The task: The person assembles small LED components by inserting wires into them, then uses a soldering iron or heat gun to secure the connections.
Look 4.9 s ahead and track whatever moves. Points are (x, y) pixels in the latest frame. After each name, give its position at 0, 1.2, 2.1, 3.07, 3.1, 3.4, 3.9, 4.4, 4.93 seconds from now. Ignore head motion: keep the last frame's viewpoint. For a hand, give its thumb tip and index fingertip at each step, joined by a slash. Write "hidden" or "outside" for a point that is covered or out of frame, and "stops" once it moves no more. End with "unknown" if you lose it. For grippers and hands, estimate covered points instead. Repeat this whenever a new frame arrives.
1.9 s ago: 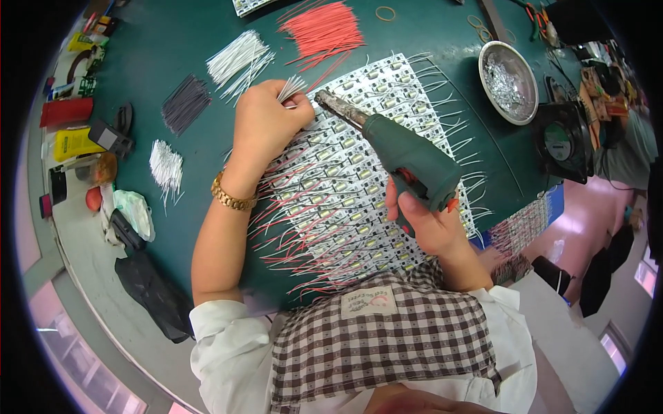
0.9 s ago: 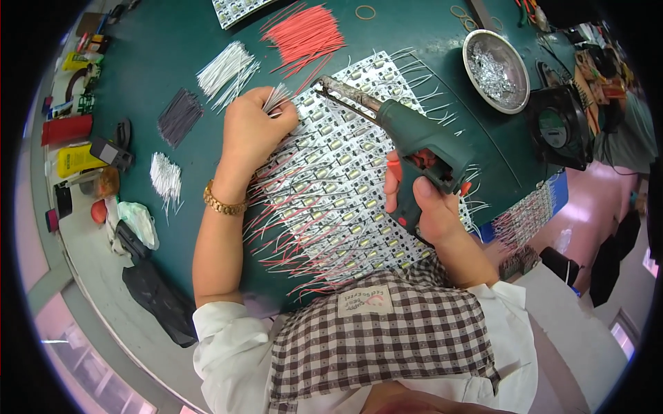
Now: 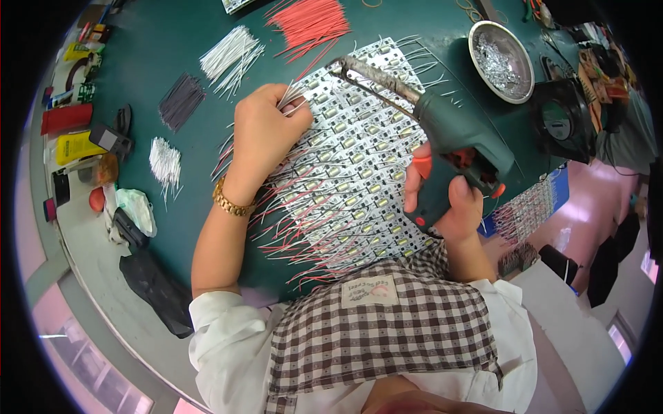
green soldering gun: (445, 126) (428, 145) (439, 124) (436, 162) (430, 164) (410, 165) (406, 166) (406, 166) (438, 157)
small bunch of white wires: (291, 98) (294, 102) (236, 76) (299, 116) (300, 117) (304, 116) stops
left hand: (300, 106)/(290, 109) (300, 105)/(292, 102) (237, 80)/(230, 76) (310, 122)/(307, 117) (310, 122)/(307, 117) (310, 121)/(306, 116) stops
right hand: (460, 180)/(414, 148) (424, 199)/(406, 167) (456, 155)/(416, 143) (448, 212)/(416, 180) (444, 214)/(414, 182) (407, 214)/(403, 202) (406, 219)/(396, 179) (404, 218)/(401, 205) (441, 219)/(416, 175)

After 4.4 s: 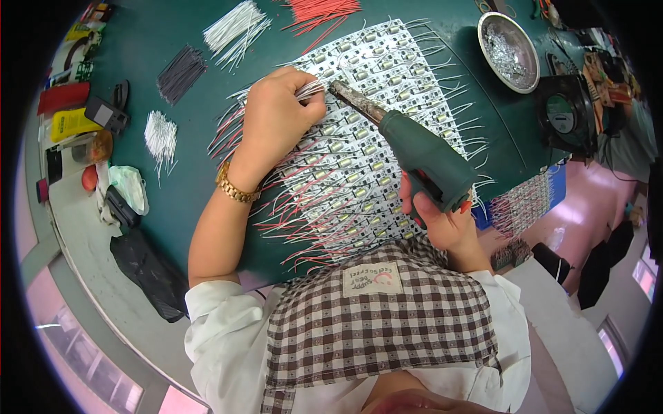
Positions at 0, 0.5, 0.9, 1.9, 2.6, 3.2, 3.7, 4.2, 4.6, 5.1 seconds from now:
green soldering gun: (411, 145) (446, 137) (451, 140) (425, 166) (418, 164) (474, 170) (451, 178) (434, 188) (421, 186) (429, 186)
small bunch of white wires: (310, 89) (310, 88) (311, 89) (313, 99) (313, 100) (313, 93) (322, 111) (309, 121) stops
left hand: (315, 96)/(312, 86) (316, 97)/(314, 87) (317, 96)/(314, 85) (324, 105)/(316, 100) (324, 104)/(315, 100) (312, 94)/(308, 89) (326, 119)/(326, 112) (322, 124)/(316, 121) stops
right hand: (407, 198)/(405, 185) (448, 198)/(421, 155) (469, 203)/(425, 154) (436, 225)/(408, 185) (419, 218)/(404, 193) (475, 229)/(444, 177) (447, 232)/(431, 193) (439, 246)/(416, 198) (420, 239)/(408, 211) (424, 242)/(409, 212)

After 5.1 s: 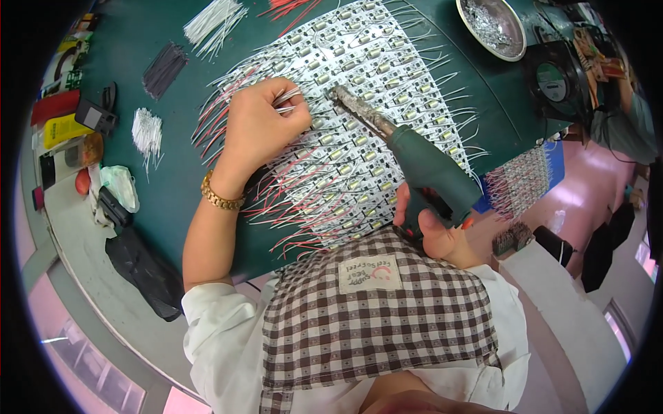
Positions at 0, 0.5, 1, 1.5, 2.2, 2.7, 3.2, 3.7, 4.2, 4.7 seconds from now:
green soldering gun: (416, 158) (435, 164) (429, 177) (423, 182) (410, 182) (447, 193) (441, 200) (421, 196) (417, 198) (442, 198)
small bunch of white wires: (287, 101) (280, 101) (307, 109) (308, 112) (309, 114) (311, 112) (315, 115) (323, 122) (321, 119) (315, 116)
left hand: (298, 106)/(294, 106) (293, 106)/(285, 107) (319, 112)/(316, 106) (318, 114)/(316, 110) (320, 117)/(314, 111) (320, 116)/(315, 114) (324, 119)/(319, 115) (328, 129)/(324, 125) (328, 126)/(322, 124) (321, 119)/(313, 113)
right hand: (414, 217)/(398, 188) (428, 221)/(411, 192) (432, 235)/(407, 184) (426, 235)/(406, 191) (406, 237)/(399, 200) (438, 258)/(420, 197) (442, 260)/(424, 194) (416, 242)/(408, 214) (412, 244)/(405, 209) (437, 250)/(421, 199)

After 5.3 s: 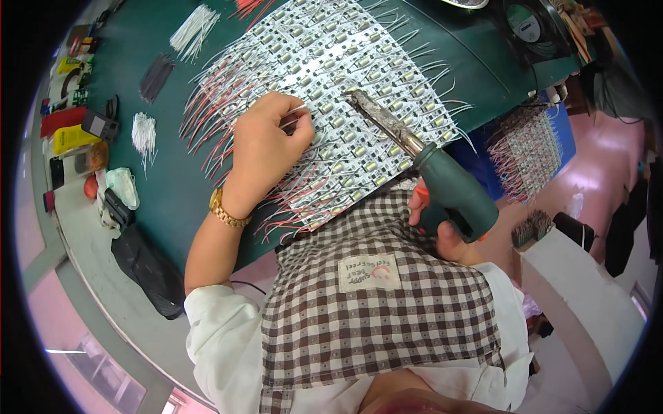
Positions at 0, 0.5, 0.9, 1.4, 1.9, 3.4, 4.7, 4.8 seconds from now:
green soldering gun: (440, 175) (415, 174) (406, 176) (431, 176) (432, 189) (427, 192) (431, 191) (435, 190)
small bunch of white wires: (294, 115) (297, 112) (297, 115) (299, 111) (311, 122) (310, 119) (292, 113) (296, 117)
left hand: (305, 117)/(302, 111) (307, 118)/(302, 114) (306, 118)/(304, 117) (306, 118)/(305, 114) (320, 128)/(316, 124) (316, 130)/(311, 128) (305, 120)/(292, 115) (269, 96)/(260, 94)
right hand: (432, 226)/(420, 192) (418, 226)/(402, 188) (402, 232)/(396, 195) (425, 229)/(415, 192) (427, 240)/(419, 213) (412, 235)/(410, 212) (429, 244)/(415, 197) (428, 244)/(414, 198)

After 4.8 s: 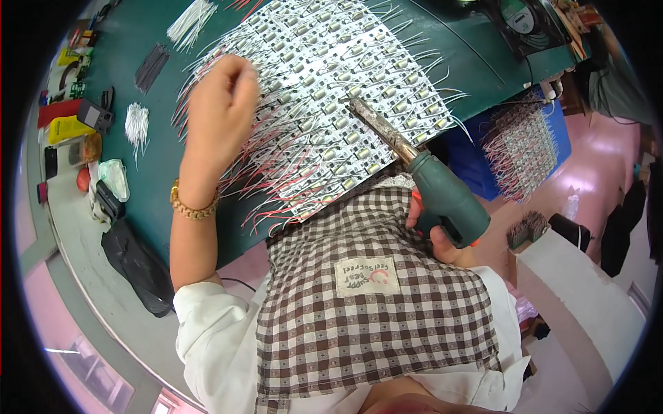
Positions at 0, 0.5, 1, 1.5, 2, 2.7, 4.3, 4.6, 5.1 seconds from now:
green soldering gun: (434, 181) (440, 191) (428, 200) (414, 199) (445, 200) (445, 212) (420, 210) (438, 213) (439, 216)
small bunch of white wires: (292, 104) (314, 125) (313, 124) (313, 126) (309, 124) (322, 131) (324, 136) (323, 135) (298, 122)
left hand: (265, 82)/(256, 81) (319, 130)/(317, 127) (322, 131)/(317, 129) (321, 130)/(315, 126) (319, 129)/(314, 124) (328, 142)/(324, 140) (326, 145)/(319, 145) (325, 143)/(319, 142) (304, 124)/(300, 122)
right hand: (427, 237)/(413, 190) (427, 242)/(420, 209) (423, 248)/(415, 218) (409, 249)/(407, 220) (417, 246)/(419, 220) (427, 259)/(436, 234) (409, 255)/(410, 231) (425, 260)/(426, 234) (432, 271)/(423, 217)

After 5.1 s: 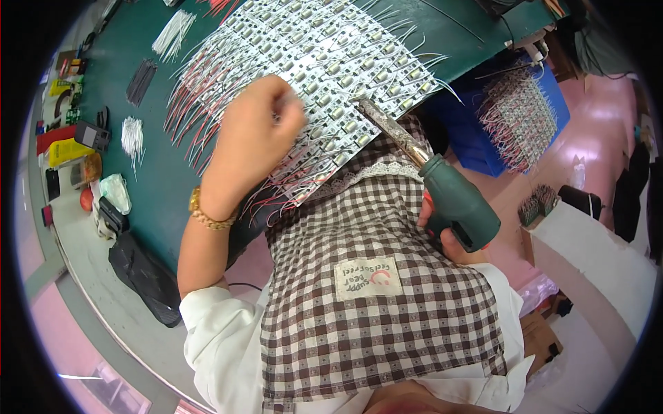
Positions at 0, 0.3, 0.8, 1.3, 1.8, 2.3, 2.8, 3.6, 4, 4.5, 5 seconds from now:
green soldering gun: (444, 185) (442, 187) (437, 203) (420, 198) (449, 201) (441, 200) (443, 215) (424, 210) (440, 220) (446, 202) (460, 185)
small bunch of white wires: (288, 107) (313, 105) (327, 133) (326, 132) (325, 129) (322, 115) (328, 156) (325, 154) (326, 154) (325, 155) hidden
left hand: (293, 107)/(290, 106) (305, 115)/(308, 106) (330, 137)/(326, 135) (329, 138)/(324, 137) (329, 139)/(324, 136) (316, 120)/(322, 109) (336, 152)/(332, 151) (331, 151)/(322, 150) (332, 154)/(324, 151) (329, 152)/(324, 150) (253, 141)/(247, 138)
right hand: (444, 243)/(429, 189) (438, 242)/(425, 191) (436, 248)/(430, 217) (412, 251)/(415, 221) (428, 246)/(427, 224) (428, 243)/(426, 216) (431, 258)/(428, 237) (419, 257)/(416, 226) (420, 256)/(419, 234) (430, 240)/(425, 212) (458, 228)/(433, 193)

